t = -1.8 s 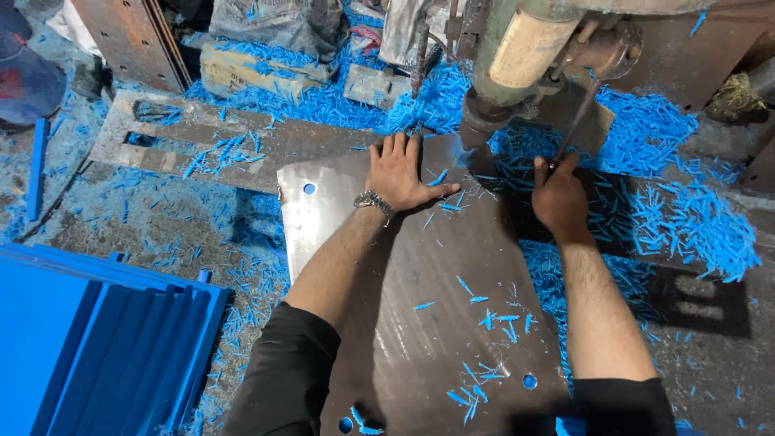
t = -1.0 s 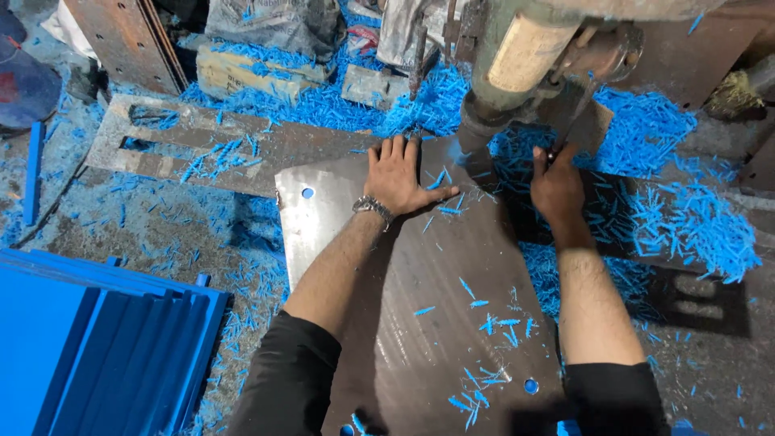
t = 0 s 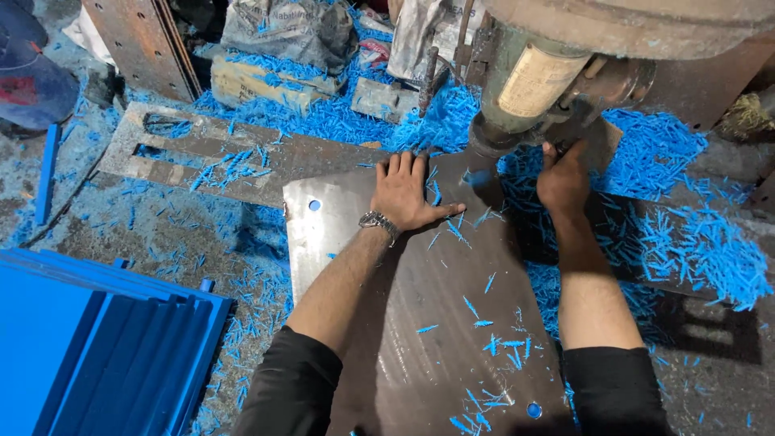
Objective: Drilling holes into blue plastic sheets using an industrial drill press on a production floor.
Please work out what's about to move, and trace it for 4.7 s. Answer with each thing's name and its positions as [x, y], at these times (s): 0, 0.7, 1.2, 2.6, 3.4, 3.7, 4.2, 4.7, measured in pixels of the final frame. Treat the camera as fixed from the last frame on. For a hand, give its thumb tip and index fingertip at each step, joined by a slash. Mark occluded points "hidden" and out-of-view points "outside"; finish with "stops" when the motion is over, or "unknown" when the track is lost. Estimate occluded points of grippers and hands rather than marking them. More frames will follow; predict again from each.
steel template plate over blue plastic sheet: [421, 317] [419, 317] [418, 317] [418, 317] [417, 320] [408, 314] [402, 332] [385, 352]
drill press feed lever: [574, 131] [574, 125] [582, 113] hidden [597, 181] [605, 183] stops
left hand: [462, 211]/[423, 157] [461, 211]/[422, 158] [461, 213]/[421, 158] [458, 214]/[419, 158] [459, 214]/[419, 155] [458, 219]/[422, 156] [459, 234]/[416, 179] outside
right hand: [550, 146]/[581, 140] [554, 134]/[593, 122] [557, 132]/[595, 113] [580, 93]/[568, 77] [566, 252]/[572, 251] outside/[753, 128] [609, 286]/[581, 296] [639, 331]/[607, 332]

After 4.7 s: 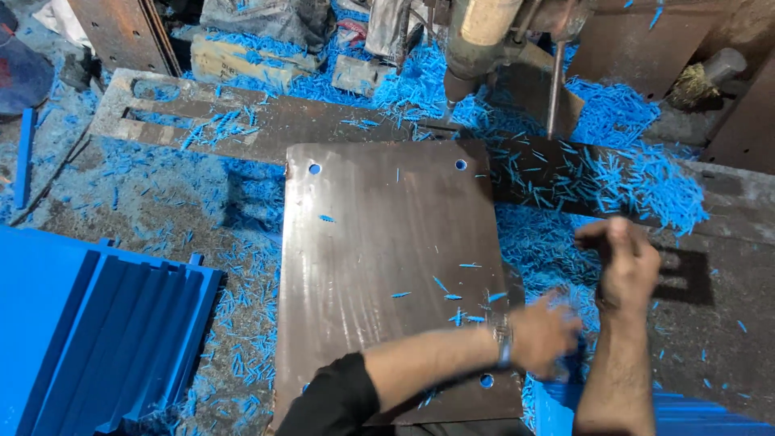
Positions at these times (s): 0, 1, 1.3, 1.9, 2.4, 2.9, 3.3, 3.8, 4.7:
steel template plate over blue plastic sheet: [392, 274] [355, 274] [368, 283] [387, 287] [392, 256] [393, 243] [409, 240] [406, 241] [393, 241]
left hand: [563, 376]/[563, 342] outside [327, 422]/[334, 395] [272, 333]/[244, 312] [282, 277]/[261, 259] [283, 262]/[262, 245] [297, 247]/[276, 226] [299, 252]/[276, 230] [286, 260]/[262, 243]
right hand: [614, 221]/[587, 232] [463, 237]/[484, 227] [484, 280]/[503, 263] [504, 376]/[523, 315] [503, 329]/[524, 279] [502, 318]/[522, 269] [508, 331]/[534, 285] [510, 328]/[533, 281] [504, 319]/[526, 269]

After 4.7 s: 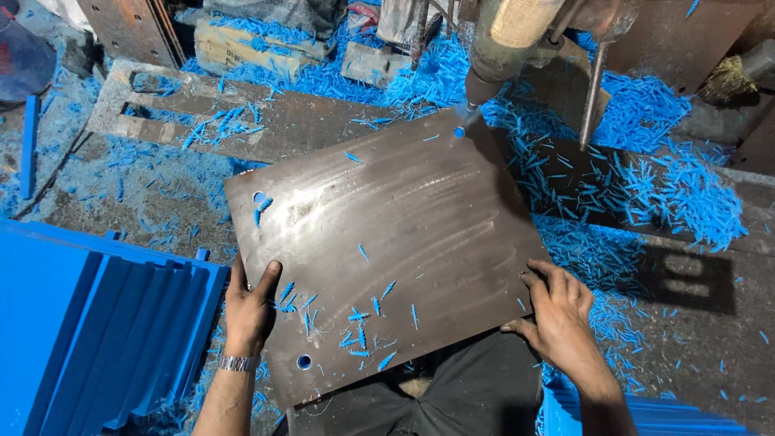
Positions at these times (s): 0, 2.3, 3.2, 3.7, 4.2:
drill press feed lever: [592, 98] hidden [599, 135] [592, 133] [587, 134]
left hand: [275, 267]/[251, 247] [440, 183]/[391, 130] stops
right hand: [501, 329]/[525, 279] [711, 209]/[723, 122] [599, 200]/[611, 191] [586, 201]/[601, 195] [580, 201]/[596, 196]

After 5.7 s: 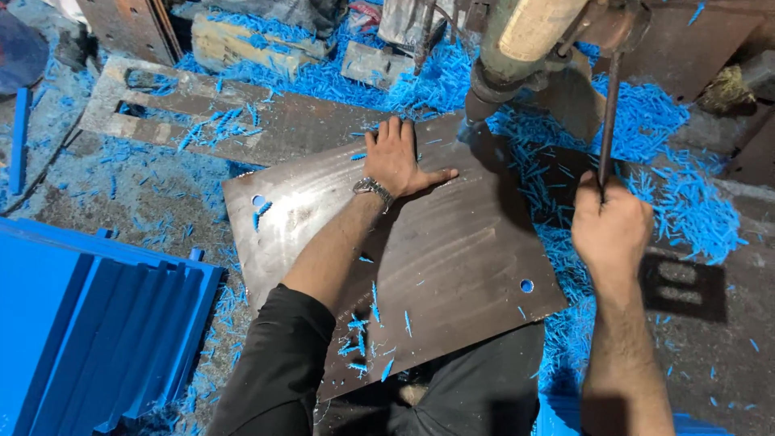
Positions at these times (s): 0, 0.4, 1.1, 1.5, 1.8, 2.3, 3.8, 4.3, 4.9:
drill press feed lever: [609, 121] [606, 125] [595, 119] [592, 122] [590, 121] [589, 117] [578, 104] [573, 95] [573, 86]
right hand: [590, 183]/[594, 199] [584, 182]/[583, 194] [575, 166]/[567, 188] [571, 163]/[560, 186] [566, 161]/[556, 179] [562, 160]/[552, 176] [548, 132]/[544, 147] [547, 110]/[543, 128] [552, 89]/[543, 110]

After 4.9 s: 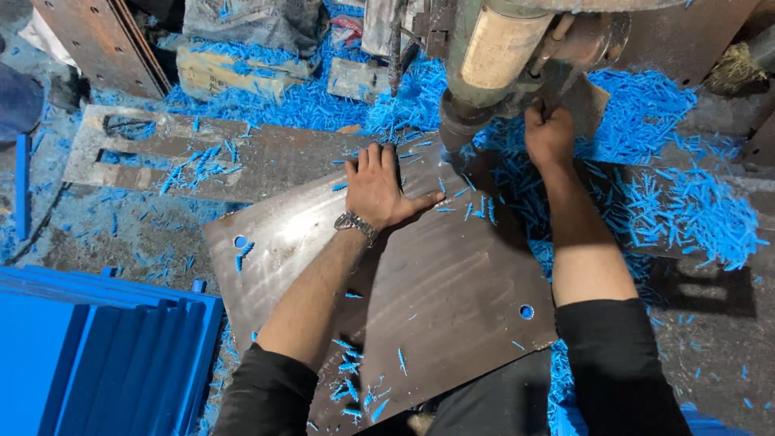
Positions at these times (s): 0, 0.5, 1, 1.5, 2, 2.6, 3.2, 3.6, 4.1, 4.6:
steel template plate over blue plastic sheet: [384, 281] [385, 280] [386, 280] [386, 284] [387, 280] [384, 282] [386, 287] [386, 300] [396, 346] [399, 352]
drill press feed lever: [559, 94] [559, 86] [561, 75] hidden hidden hidden [621, 142] [593, 133] stops
left hand: [440, 200]/[391, 145] [441, 197]/[390, 143] [442, 198]/[391, 144] [442, 197]/[386, 150] [442, 199]/[386, 148] [440, 202]/[391, 148] [449, 203]/[393, 150] [453, 220]/[400, 162] [511, 310]/[499, 249] outside
right hand: [537, 101]/[530, 121] [531, 87]/[531, 97] [536, 81]/[540, 63] [556, 61]/[552, 48] [553, 56]/[551, 46] [529, 60]/[530, 56] [610, 238]/[591, 234] outside/[737, 21] [477, 245]/[481, 238] [481, 262]/[489, 232]

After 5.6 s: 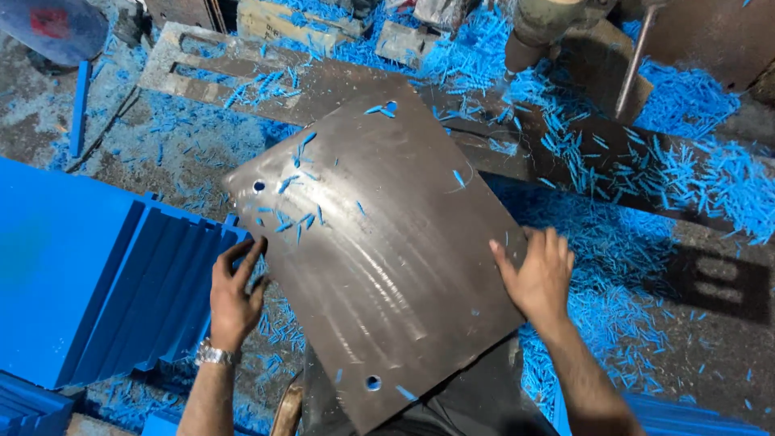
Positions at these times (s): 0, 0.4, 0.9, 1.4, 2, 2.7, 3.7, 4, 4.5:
steel template plate over blue plastic sheet: [378, 248] [385, 274] [414, 258] [425, 237] [425, 236] [428, 233] [428, 238] [427, 235] [433, 221]
left hand: [271, 275]/[264, 240] [285, 253]/[274, 220] [315, 234]/[304, 203] [325, 219]/[312, 188] [328, 217]/[316, 187] [475, 264]/[496, 235] [377, 156]/[375, 126] [356, 129]/[336, 104] [478, 120]/[444, 76]
right hand: [489, 248]/[523, 237] [479, 378]/[519, 335] [518, 372]/[552, 337] [534, 344]/[564, 309] [542, 337]/[569, 303] [542, 334]/[571, 301] [545, 338]/[572, 305] [561, 319]/[584, 284] unknown

